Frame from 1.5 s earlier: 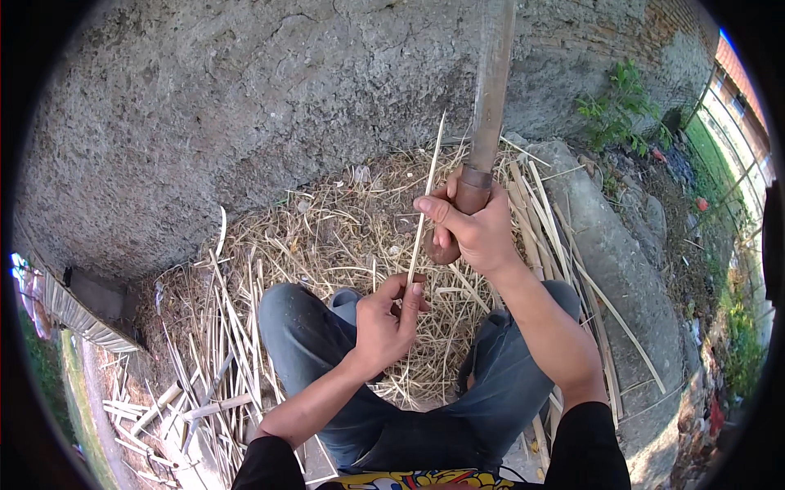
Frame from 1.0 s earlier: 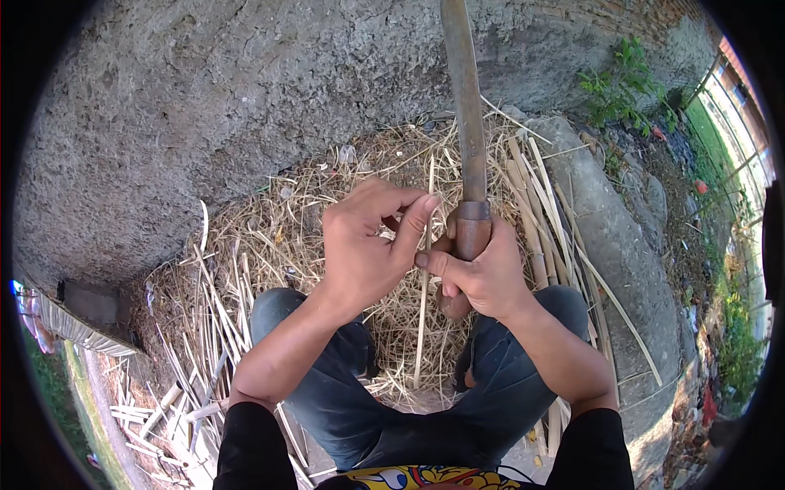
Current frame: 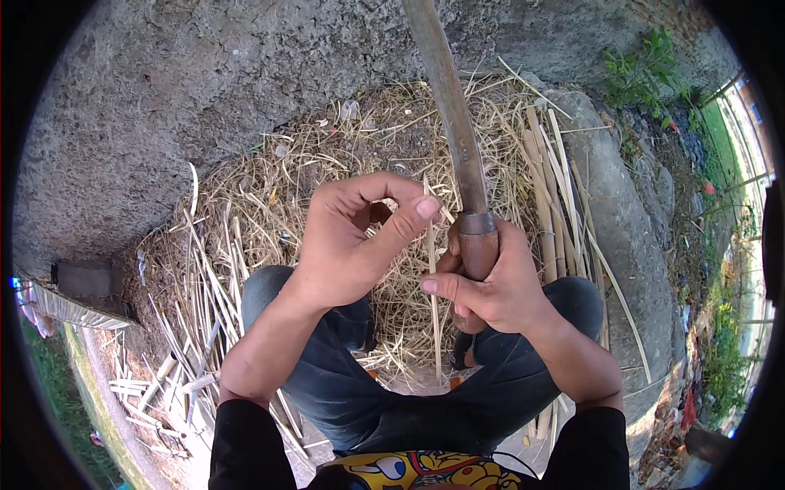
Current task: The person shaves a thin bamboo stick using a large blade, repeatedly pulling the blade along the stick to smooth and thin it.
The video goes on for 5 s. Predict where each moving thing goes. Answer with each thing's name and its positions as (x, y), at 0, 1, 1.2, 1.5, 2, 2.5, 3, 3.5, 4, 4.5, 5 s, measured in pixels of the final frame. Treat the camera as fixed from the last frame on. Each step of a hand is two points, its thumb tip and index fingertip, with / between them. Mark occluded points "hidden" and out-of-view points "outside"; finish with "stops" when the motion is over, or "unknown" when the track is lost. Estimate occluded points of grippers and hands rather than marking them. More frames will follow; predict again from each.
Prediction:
machete with wooden handle: (457, 129) (374, 129) (349, 171) (332, 197) (568, 72) (328, 195) (407, 90) (339, 155) (345, 171) (304, 190) (318, 218)
thin pointed bamboo stick: (433, 276) (375, 259) (372, 271) (362, 274) (358, 295) (351, 289) (366, 311) (351, 304) (363, 296) (346, 305) (349, 295)
left hand: (428, 206)/(433, 206) (391, 185)/(410, 173) (393, 209)/(410, 194) (383, 221)/(398, 201) (368, 253)/(387, 240) (364, 233)/(379, 216) (380, 271)/(399, 243) (366, 254)/(380, 229) (373, 273)/(396, 262) (354, 255)/(372, 226) (364, 250)/(382, 251)
right hand: (427, 279)/(453, 248) (430, 258)/(472, 244) (426, 268)/(466, 255) (421, 263)/(466, 240) (557, 122)/(561, 159) (423, 269)/(465, 245) (483, 181)/(519, 183) (442, 256)/(480, 241) (446, 225)/(489, 205) (429, 278)/(469, 244) (417, 263)/(470, 225)

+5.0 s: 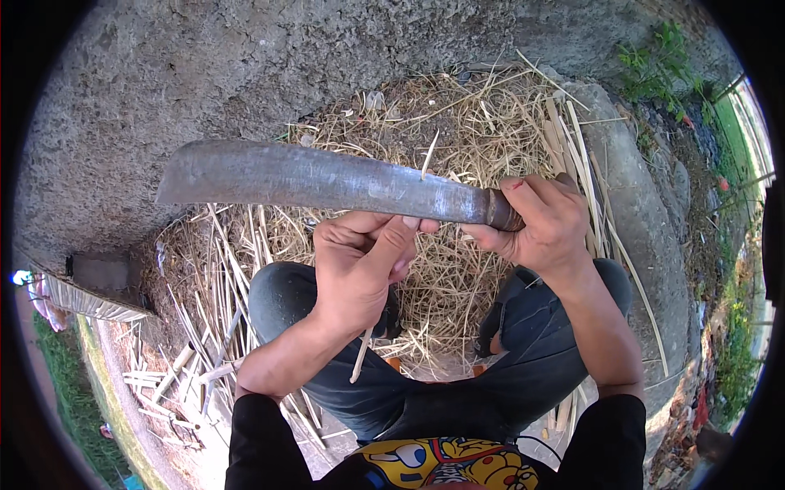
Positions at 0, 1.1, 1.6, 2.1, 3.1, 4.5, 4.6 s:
machete with wooden handle: (362, 186) (362, 207) (626, 51) (345, 199) (335, 245) (583, 74) (605, 75)
thin pointed bamboo stick: (395, 257) (393, 264) (378, 285) (378, 298) (376, 296) (389, 348) (383, 342)
left hand: (411, 212)/(427, 215) (410, 224)/(418, 224) (384, 263)/(395, 244) (384, 235)/(402, 216) (383, 243)/(404, 247) (412, 306)/(428, 322) (400, 295)/(420, 312)
right hand: (458, 230)/(507, 195) (458, 247)/(498, 214) (616, 101)/(614, 134) (452, 261)/(488, 238) (438, 284)/(475, 249) (567, 108)/(580, 139) (581, 107)/(587, 140)

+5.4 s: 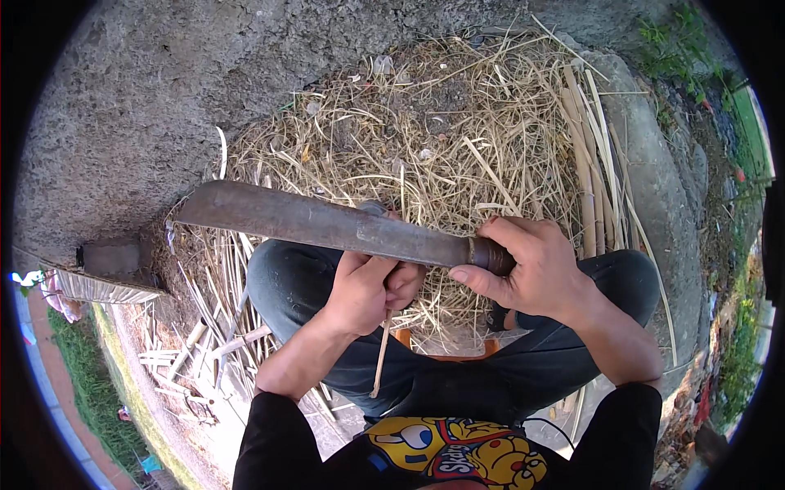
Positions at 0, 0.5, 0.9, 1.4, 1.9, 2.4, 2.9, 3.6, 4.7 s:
machete with wooden handle: (362, 232) (439, 122) (483, 103) (465, 148) (311, 288) (351, 292) (322, 310) (326, 303) (332, 305)
thin pointed bamboo stick: (390, 306) (409, 301) (425, 308) (335, 342) (339, 345) (346, 343) (352, 344) stops
left hand: (396, 226)/(407, 240) (424, 234)/(433, 225) (461, 241)/(467, 224) (337, 347)/(349, 325) (340, 341)/(340, 331) (346, 349)/(344, 337) (354, 350)/(350, 338) (352, 349)/(349, 336) (359, 349)/(353, 335)
right hand: (455, 277)/(488, 242) (462, 253)/(488, 244) (466, 222)/(484, 209) (458, 273)/(466, 273) (389, 346)/(419, 323) (393, 338)/(431, 319) (396, 325)/(337, 324) (401, 332)/(353, 319) (415, 324)/(355, 322)

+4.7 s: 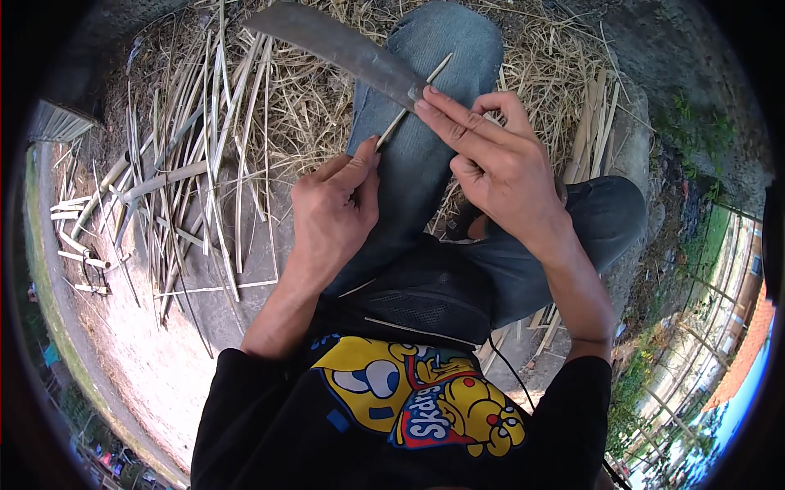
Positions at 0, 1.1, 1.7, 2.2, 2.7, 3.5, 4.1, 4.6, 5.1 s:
machete with wooden handle: (392, 77) (386, 86) (387, 93) (375, 104) (413, 54) (387, 70) (403, 67) (439, 60) (408, 102)
thin pointed bamboo stick: (374, 149) (373, 156) (366, 168) (371, 156) (375, 165) (381, 162) (379, 155) (373, 158) (368, 162)
left hand: (370, 162)/(376, 137) (368, 169)/(376, 139) (363, 175)/(372, 148) (369, 161)/(370, 150) (367, 176)/(373, 154) (375, 170)/(381, 147) (372, 168)/(379, 144) (366, 171)/(374, 147) (373, 162)/(375, 157)
right hand: (472, 146)/(424, 101) (459, 141)/(420, 102) (459, 138)/(428, 93) (441, 160)/(404, 124) (464, 139)/(432, 99) (444, 151)/(408, 110) (458, 146)/(424, 108) (475, 145)/(450, 103) (454, 162)/(424, 128)

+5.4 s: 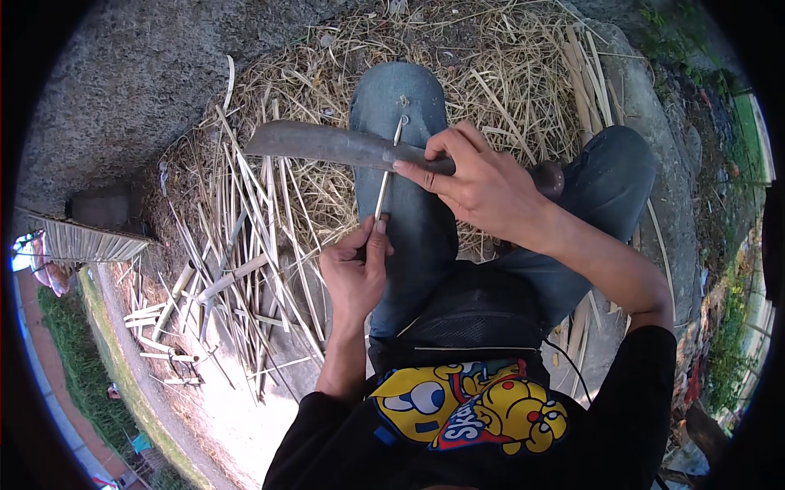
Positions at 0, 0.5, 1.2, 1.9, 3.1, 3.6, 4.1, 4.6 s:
machete with wooden handle: (380, 154) (513, 29) (585, 91) (369, 151) (367, 137) (371, 133) (360, 139) (362, 151)
thin pointed bamboo stick: (377, 220) (356, 231) (362, 205) (385, 204) (394, 213) (402, 219) (389, 197) (391, 205)
left hand: (379, 221)/(383, 218) (360, 230)/(368, 224) (356, 203)/(379, 199) (385, 195)/(403, 196) (395, 210)/(410, 211) (412, 226)/(419, 220) (384, 190)/(405, 194) (387, 192)/(406, 198)
right hand: (443, 185)/(405, 168) (521, 48)/(503, 13) (593, 102)/(560, 83) (450, 196)/(470, 171) (427, 160)/(474, 148) (432, 139)/(472, 117) (424, 160)/(467, 147) (420, 166)/(463, 144)

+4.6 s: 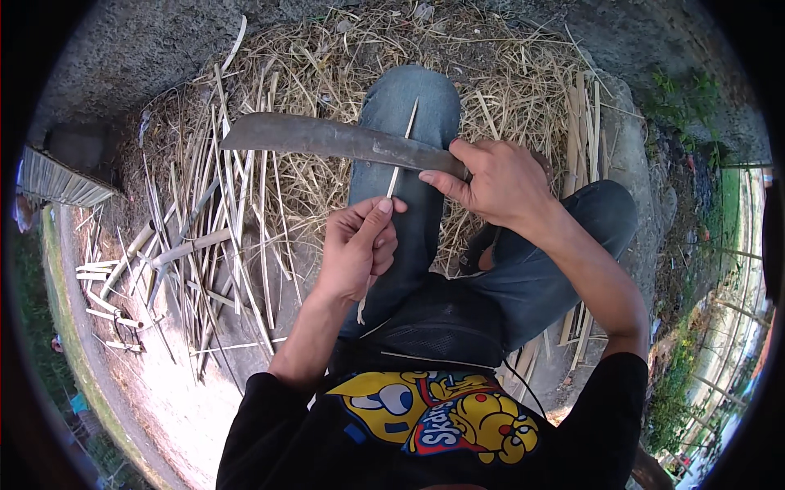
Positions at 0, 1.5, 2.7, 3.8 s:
machete with wooden handle: (368, 146) (367, 139) (529, 45) (556, 71)
thin pointed bamboo stick: (386, 206) (386, 218) (393, 218) (433, 213)
left hand: (385, 193)/(402, 203) (384, 209)/(401, 217) (398, 227)/(405, 214) (436, 216)/(448, 204)
right hand: (425, 174)/(466, 161) (420, 170)/(461, 163) (502, 103)/(497, 114) (527, 126)/(522, 130)

